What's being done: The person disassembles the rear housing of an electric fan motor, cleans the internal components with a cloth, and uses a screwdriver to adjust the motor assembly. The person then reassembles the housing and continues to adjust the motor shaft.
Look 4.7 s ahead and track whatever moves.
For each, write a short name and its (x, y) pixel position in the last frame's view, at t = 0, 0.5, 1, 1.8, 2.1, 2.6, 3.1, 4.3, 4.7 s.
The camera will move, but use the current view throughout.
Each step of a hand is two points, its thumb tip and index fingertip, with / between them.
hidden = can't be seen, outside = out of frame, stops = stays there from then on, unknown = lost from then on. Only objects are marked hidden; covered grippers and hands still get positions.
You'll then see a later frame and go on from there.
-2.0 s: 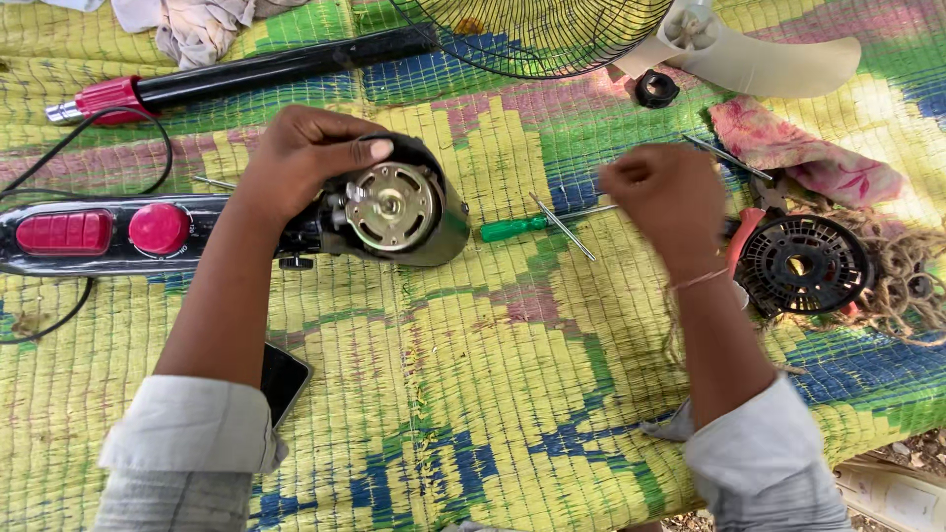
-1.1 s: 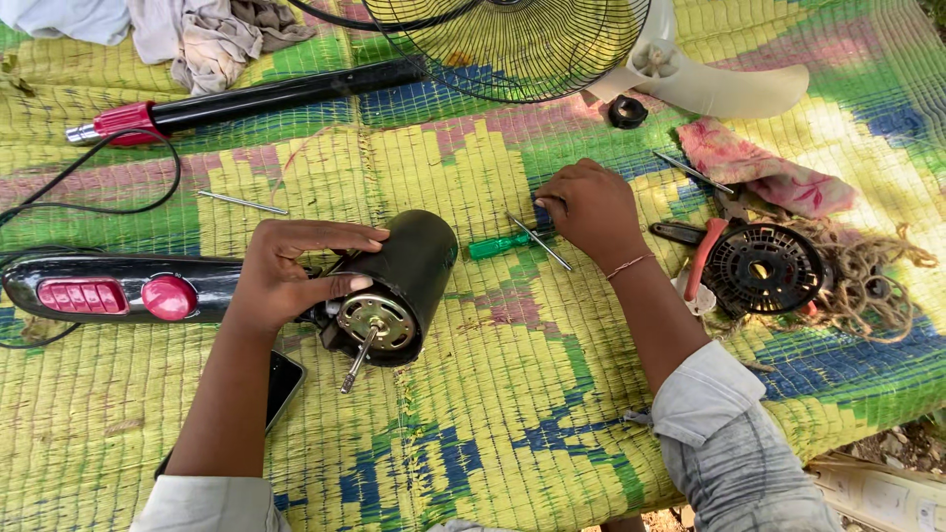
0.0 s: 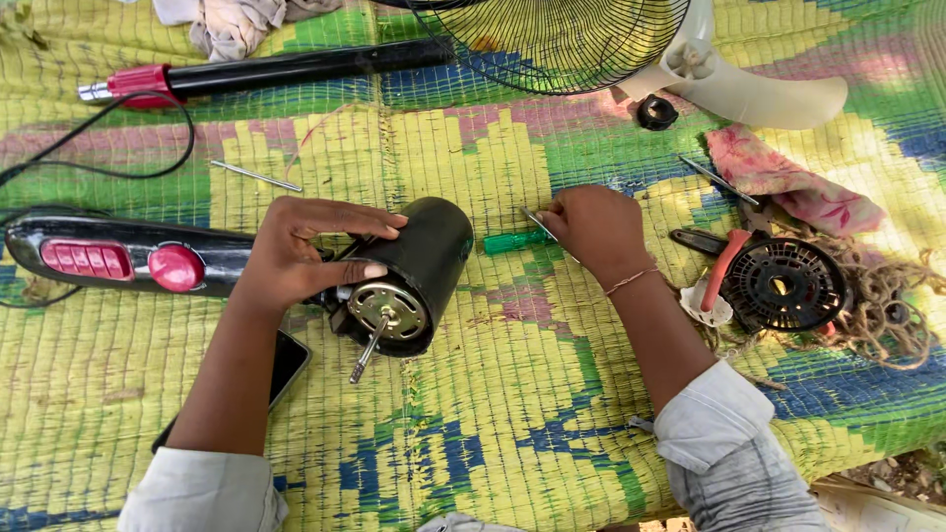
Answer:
black fan motor with control column and pink buttons: (399, 278) (398, 274) (396, 286) (389, 298) (395, 280) (403, 255) (394, 251) (393, 244) (406, 234)
left hand: (376, 277)/(388, 229) (373, 275)/(385, 227) (361, 343)/(391, 257) (312, 339)/(326, 269) (313, 337)/(322, 258) (344, 324)/(330, 262) (338, 315)/(325, 253) (411, 316)/(340, 209) (418, 304)/(346, 197)
right hand: (538, 218)/(556, 221) (644, 175)/(656, 174) (602, 178)/(609, 160) (436, 387)/(442, 215) (448, 359)/(448, 195) (464, 248)/(463, 213) (441, 297)/(434, 194) (557, 217)/(551, 210) (867, 212)/(878, 200)

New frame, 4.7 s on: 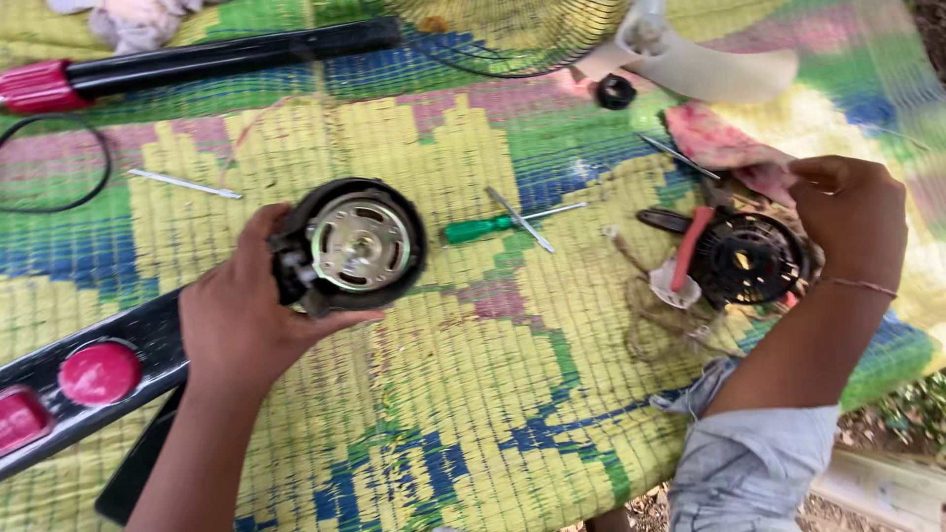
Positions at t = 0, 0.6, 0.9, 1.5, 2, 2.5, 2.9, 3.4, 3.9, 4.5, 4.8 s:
pink patterned cloth: (735, 151) (815, 131) (779, 121) (376, 349) (361, 361) (194, 376) (210, 453) (123, 515) (254, 493) (176, 474) (235, 418)
left hand: (374, 321)/(275, 211) (370, 318)/(272, 219) (368, 321)/(269, 218) (357, 313)/(275, 212) (345, 313)/(289, 215) (342, 312)/(295, 220) (341, 315)/(292, 223) (332, 314)/(292, 221) (337, 312)/(286, 217) (321, 316)/(275, 204) (311, 325)/(284, 199)
right hand: (794, 184)/(802, 172) (856, 144)/(870, 140) (820, 179)/(781, 148) (407, 365)/(389, 291) (374, 425)/(376, 411) (324, 318)/(343, 315) (355, 403)/(336, 310) (285, 405)/(271, 319) (358, 427)/(331, 335) (378, 364)/(346, 304) (345, 332)/(353, 307)

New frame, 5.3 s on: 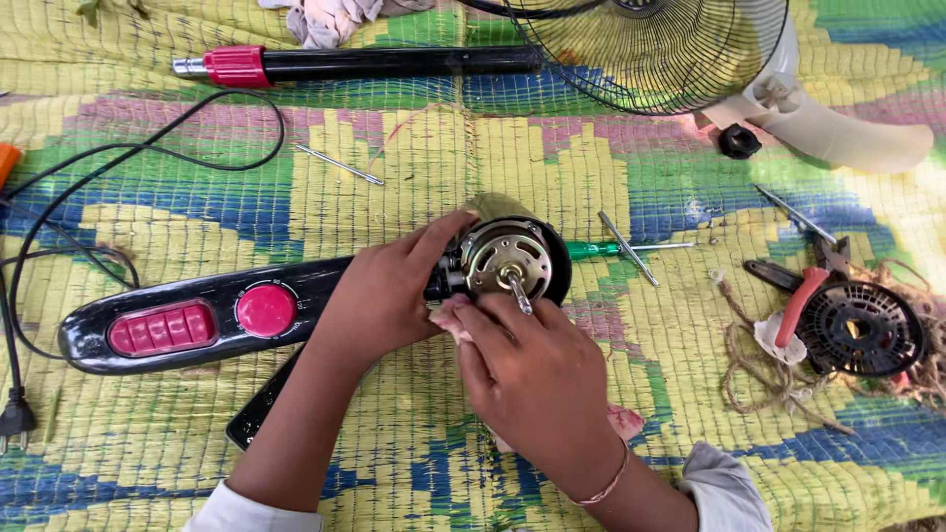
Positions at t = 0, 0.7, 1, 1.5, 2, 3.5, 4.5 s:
black fan motor with control column and pink buttons: (504, 259) (510, 278) (515, 277) stops
pink patterned cloth: (480, 347) (605, 415) (592, 408) (512, 416) (513, 404) (620, 344) (588, 267)
left hand: (464, 314)/(469, 209) (453, 319)/(480, 227) (449, 315)/(484, 230) (471, 328)/(481, 218) (470, 331)/(479, 216) (473, 327)/(489, 211) (475, 320)/(493, 215)
right hand: (472, 339)/(459, 314) (468, 369)/(469, 319) (462, 356)/(460, 336) (525, 406)/(500, 348) (503, 396)/(498, 369) (606, 288)/(568, 290) (614, 261)/(571, 265)

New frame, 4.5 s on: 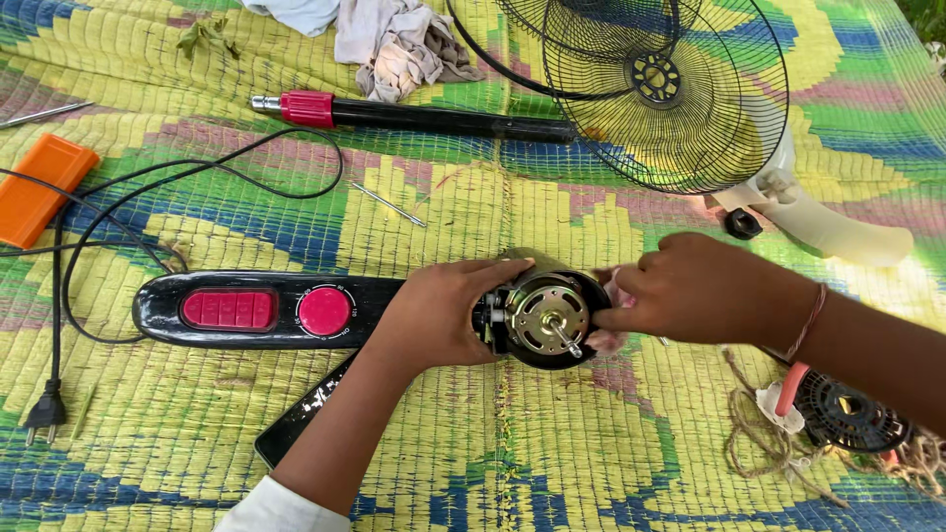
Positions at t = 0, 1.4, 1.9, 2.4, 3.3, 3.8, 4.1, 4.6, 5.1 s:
black fan motor with control column and pink buttons: (544, 313) (545, 313) (546, 324) (545, 322) (543, 321) (544, 325) (543, 314) (541, 294) (541, 301)
pink patterned cloth: (609, 318) hidden hidden (552, 252) (645, 307) (766, 214) stops
left hand: (500, 355)/(529, 259) (503, 353)/(520, 257) (495, 353)/(499, 284) (500, 359)/(518, 258) (497, 365)/(532, 262) (493, 367)/(529, 265) (498, 356)/(510, 244) (494, 338)/(497, 241) (490, 349)/(501, 244)
right hand: (634, 315)/(592, 314) (550, 266)/(550, 258) (528, 276)/(538, 281) (534, 289)/(585, 280) (708, 324)/(714, 320) (803, 271)/(819, 248) (654, 325)/(661, 289) (641, 337)/(638, 310) (657, 323)/(652, 299)

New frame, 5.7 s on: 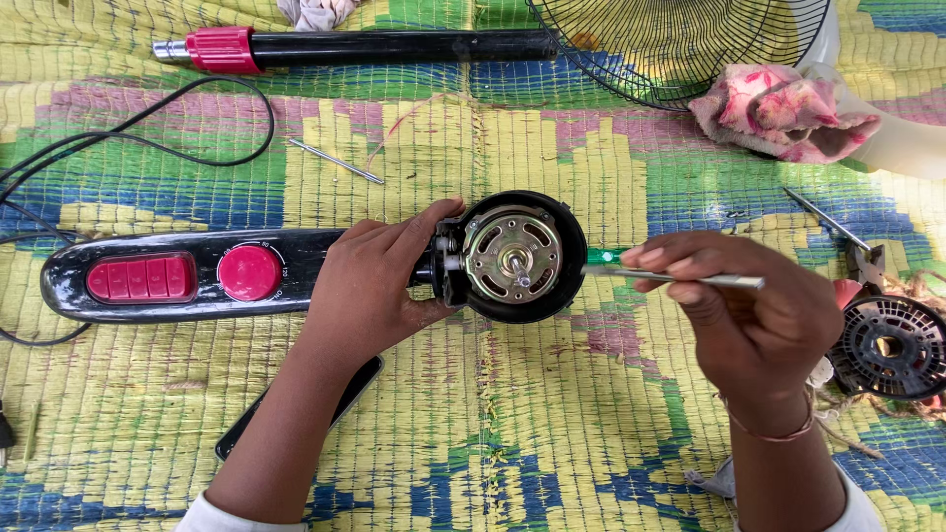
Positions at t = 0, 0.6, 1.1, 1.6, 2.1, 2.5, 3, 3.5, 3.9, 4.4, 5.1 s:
green-handled screwdriver: (609, 257) (609, 257) (609, 257) (609, 257) (609, 257) (597, 270) (801, 261) (736, 374) (733, 386) (587, 364) (835, 257)
thin metal screwdriver bit: (673, 275) (637, 281) (738, 293) (718, 311) stops
right hand: (676, 276)/(679, 262) (637, 271)/(634, 271) (668, 275)/(686, 272) (748, 231)/(763, 221) (593, 281)/(586, 249) (597, 281)/(582, 253) (789, 261)/(836, 238) (718, 399)/(782, 358) (702, 409)/(766, 352) (597, 320)/(560, 269) (831, 186)/(797, 221)

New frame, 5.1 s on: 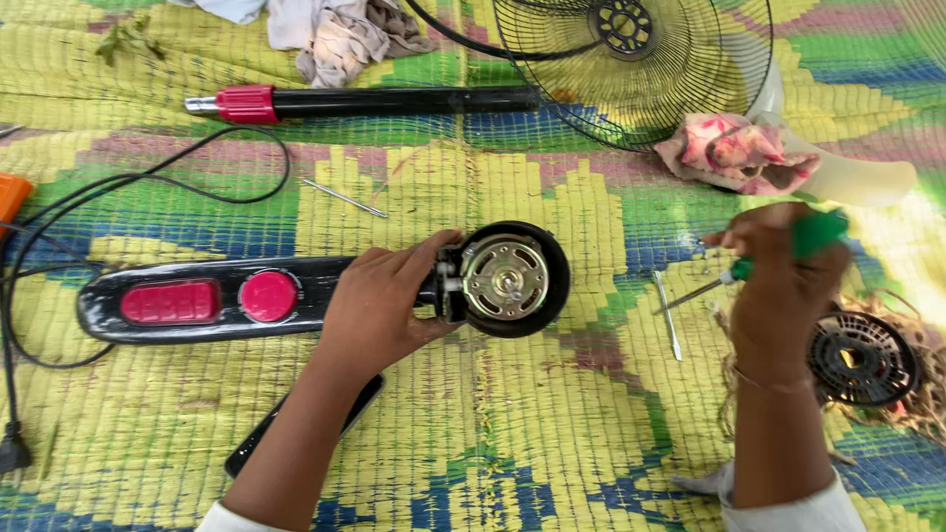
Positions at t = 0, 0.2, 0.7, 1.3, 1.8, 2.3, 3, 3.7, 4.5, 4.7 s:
black fan motor with control column and pink buttons: (503, 279) (495, 283) (498, 282) (497, 286) (491, 282) (488, 281) (493, 281) (494, 279) (480, 276) (480, 277)
green-handled screwdriver: (769, 259) (757, 231) (599, 307) (599, 307) (599, 307) (599, 307) (599, 307) (669, 270) (527, 367) (514, 356)
left hand: (459, 330)/(455, 228) (453, 333)/(448, 230) (440, 329)/(446, 237) (438, 328)/(447, 242) (435, 324)/(445, 239) (433, 324)/(443, 237) (437, 325)/(444, 237) (432, 326)/(441, 236) (423, 326)/(434, 237) (422, 326)/(434, 235)
right hand: (766, 203)/(743, 233) (701, 206)/(708, 202) (580, 296)/(587, 255) (635, 282)/(642, 267) (754, 277)/(761, 271) (709, 285)/(714, 294) (651, 402)/(638, 391) (648, 281)/(670, 274) (510, 381)/(537, 351) (501, 369)/(527, 342)

